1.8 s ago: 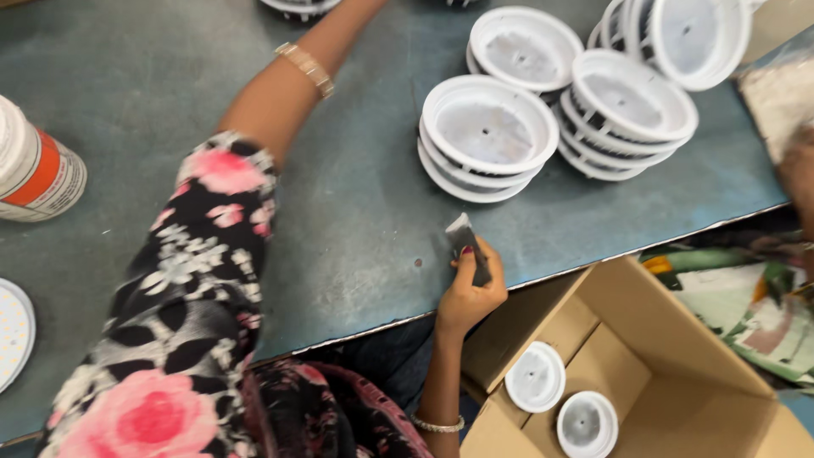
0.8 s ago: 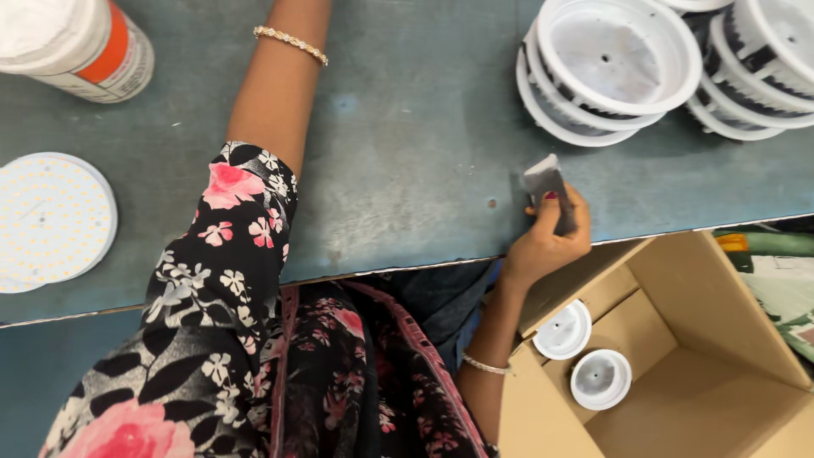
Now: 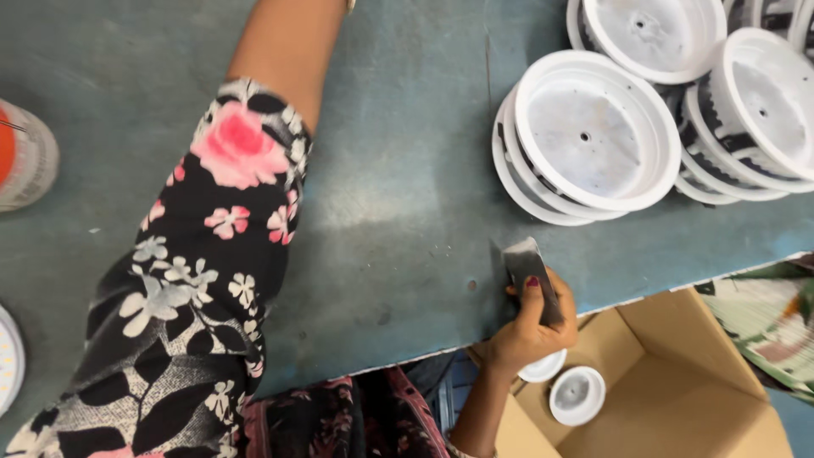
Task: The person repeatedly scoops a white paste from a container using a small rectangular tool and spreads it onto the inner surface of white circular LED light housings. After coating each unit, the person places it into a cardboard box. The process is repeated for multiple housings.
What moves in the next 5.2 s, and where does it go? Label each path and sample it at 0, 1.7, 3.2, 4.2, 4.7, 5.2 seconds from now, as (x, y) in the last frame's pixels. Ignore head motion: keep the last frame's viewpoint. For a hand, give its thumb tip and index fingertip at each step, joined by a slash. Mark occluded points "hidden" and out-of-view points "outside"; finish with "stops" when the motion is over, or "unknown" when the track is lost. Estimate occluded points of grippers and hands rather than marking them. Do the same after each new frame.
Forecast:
small metal scraper: (530, 276) (523, 255) outside outside outside outside
white round light housing: (595, 131) (617, 140) (252, 251) (250, 244) (263, 228) (263, 224)
left hand: (391, 92)/(383, 40) (587, 148)/(586, 148) (165, 187)/(158, 189) (160, 174)/(170, 199) (169, 162)/(177, 173) (166, 159)/(177, 166)
right hand: (536, 280)/(537, 269) (529, 262)/(530, 249) outside outside outside outside

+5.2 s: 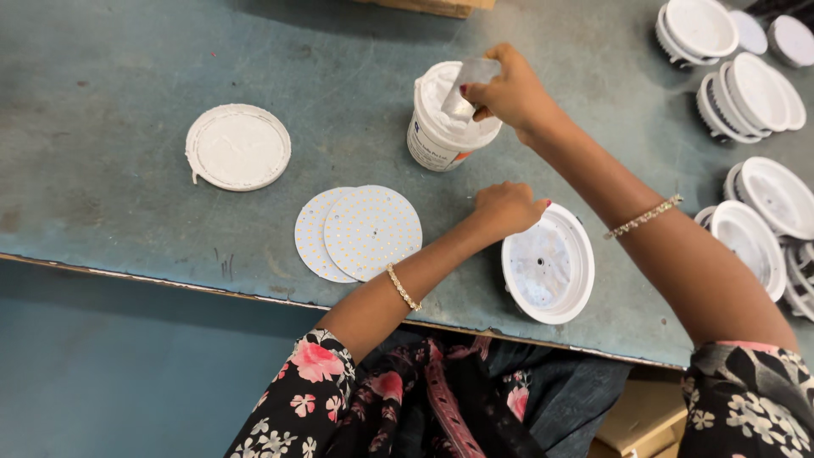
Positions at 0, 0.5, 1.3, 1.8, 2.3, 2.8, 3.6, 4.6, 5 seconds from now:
small metal scraper: (471, 87) (520, 95) (543, 259) (571, 287) (581, 255) (568, 289) (575, 299) (568, 319) (588, 262)
white round light housing: (547, 262) (550, 265) (526, 271) (533, 271) (551, 272) (550, 270) (549, 275) (554, 275) (558, 268)
left hand: (546, 205)/(521, 210) (551, 207)/(522, 206) (529, 216)/(496, 226) (539, 213)/(511, 226) (563, 220)/(528, 230) (560, 217)/(529, 228) (552, 218)/(524, 229) (564, 219)/(530, 228) (564, 218)/(529, 227)
right hand: (465, 89)/(482, 60) (519, 97)/(525, 79) (545, 293)/(545, 264) (573, 286)/(574, 280) (577, 250)/(576, 262) (554, 287)/(545, 260) (576, 302)/(567, 280) (573, 320)/(560, 295) (587, 273)/(574, 249)

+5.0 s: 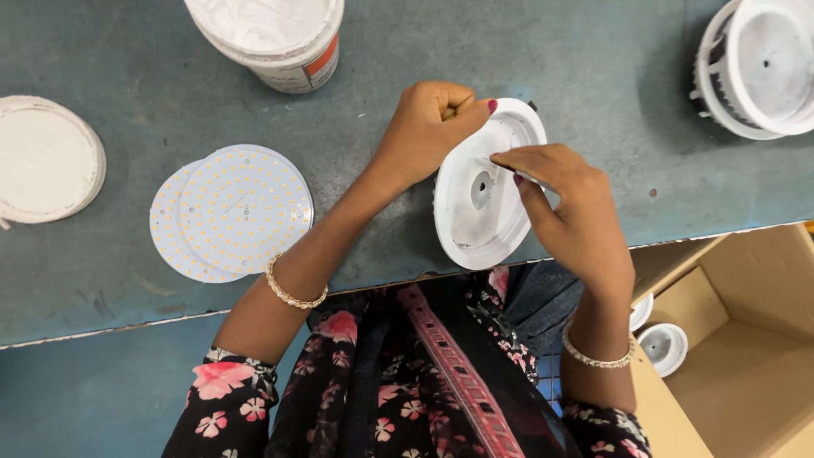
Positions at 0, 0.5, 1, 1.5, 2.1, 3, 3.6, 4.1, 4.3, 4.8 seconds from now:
small metal scraper: (519, 173) (521, 224) (507, 230) (549, 171) (544, 171) (488, 200) (526, 201) (509, 216) (532, 166) (577, 196)
left hand: (487, 109)/(442, 135) (487, 108)/(442, 134) (499, 102)/(453, 127) (499, 110)/(452, 134) (494, 113)/(447, 137) (492, 115)/(446, 133) (492, 110)/(443, 129) (491, 113)/(444, 132) (494, 116)/(447, 133) (476, 93)/(442, 117)
right hand: (521, 187)/(497, 161) (522, 228)/(496, 203) (516, 238)/(493, 215) (545, 175)/(541, 149) (536, 170)/(538, 162) (479, 199)/(469, 170) (533, 213)/(519, 191) (508, 214)/(511, 176) (535, 176)/(523, 151) (572, 199)/(573, 172)

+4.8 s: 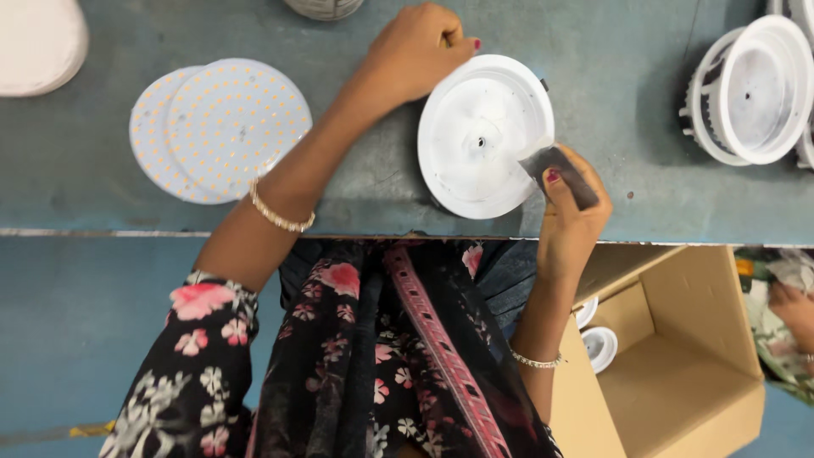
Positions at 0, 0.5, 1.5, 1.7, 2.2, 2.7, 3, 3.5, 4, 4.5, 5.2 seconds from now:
small metal scraper: (557, 174) (527, 136) (496, 134) (496, 139) (564, 130) (578, 137) (563, 140) (408, 102) (403, 123) (492, 110) (506, 130)
white round light housing: (486, 136) (471, 137) (465, 118) (465, 120) (455, 117) stops
round LED board: (239, 129) (239, 129) (239, 129) (239, 129) (239, 129) (209, 84) (228, 62) (387, 108) (387, 123) (419, 139) (432, 136)
left hand: (482, 47)/(442, 65) (407, 140)/(387, 96) (411, 138)/(403, 91) (411, 137)/(404, 92) (344, 105)/(240, 31) (291, 108)/outside (221, 97)/outside (297, 88)/(390, 51) (316, 108)/(409, 64) (388, 154)/(429, 72) (409, 151)/(447, 71)
right hand: (552, 176)/(559, 150) (522, 139)/(527, 123) (493, 139)/(499, 131) (493, 142)/(497, 133) (571, 141)/(578, 127) (592, 150)/(592, 139) (584, 157)/(585, 141) (446, 133)/(455, 77) (417, 182)/(402, 138) (490, 119)/(481, 105) (489, 134)/(490, 116)

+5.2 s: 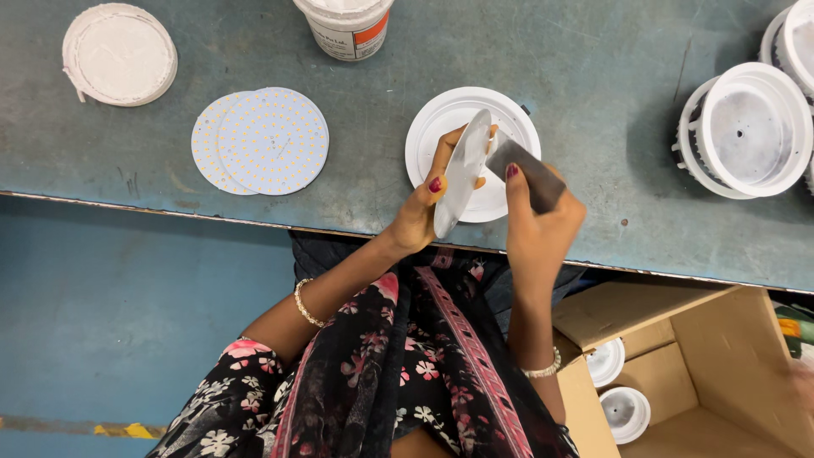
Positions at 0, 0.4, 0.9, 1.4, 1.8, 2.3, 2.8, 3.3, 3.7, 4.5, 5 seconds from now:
small metal scraper: (524, 170) (528, 173) (485, 204) (504, 163) (480, 230) (491, 180) (537, 190) (508, 202) (520, 187) (495, 164) (519, 144)
round LED board: (462, 174) (480, 183) (482, 174) (489, 170) (481, 163) (473, 150) (474, 147) (481, 147) (482, 146) (475, 151) (479, 165)
left hand: (442, 184)/(476, 128) (474, 202)/(497, 129) (462, 155)/(499, 137) (466, 144)/(507, 147) (448, 125)/(500, 124) (432, 124)/(487, 108) (430, 129)/(483, 106) (466, 151)/(479, 96) (456, 138)/(485, 103) (434, 119)/(488, 110) (439, 129)/(488, 125)
right hand: (509, 174)/(511, 161) (513, 170)/(514, 170) (485, 208)/(489, 181) (514, 177)/(508, 150) (485, 220)/(477, 200) (494, 202)/(495, 167) (521, 192)/(518, 167) (495, 199)/(495, 187) (505, 187)/(501, 166) (514, 189)/(501, 156) (510, 154)/(504, 126)

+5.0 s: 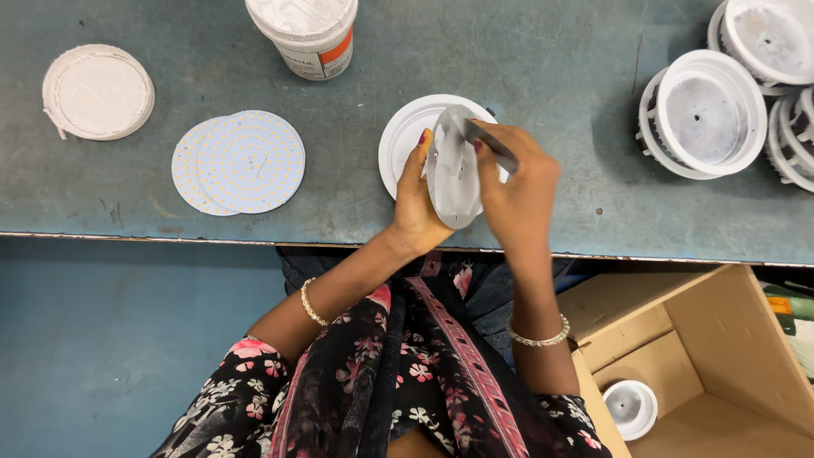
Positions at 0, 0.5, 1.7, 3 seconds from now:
small metal scraper: (488, 142) (464, 196) (588, 191) (595, 184)
white round light housing: (443, 155) (443, 155) (448, 155) outside
round LED board: (455, 167) (444, 157) (448, 159) outside
left hand: (417, 137)/(463, 131) (404, 123)/(460, 116) (448, 183)/(456, 134) outside
right hand: (481, 153)/(472, 127) (468, 213)/(450, 178) (583, 193)/(586, 183) (594, 184)/(596, 174)

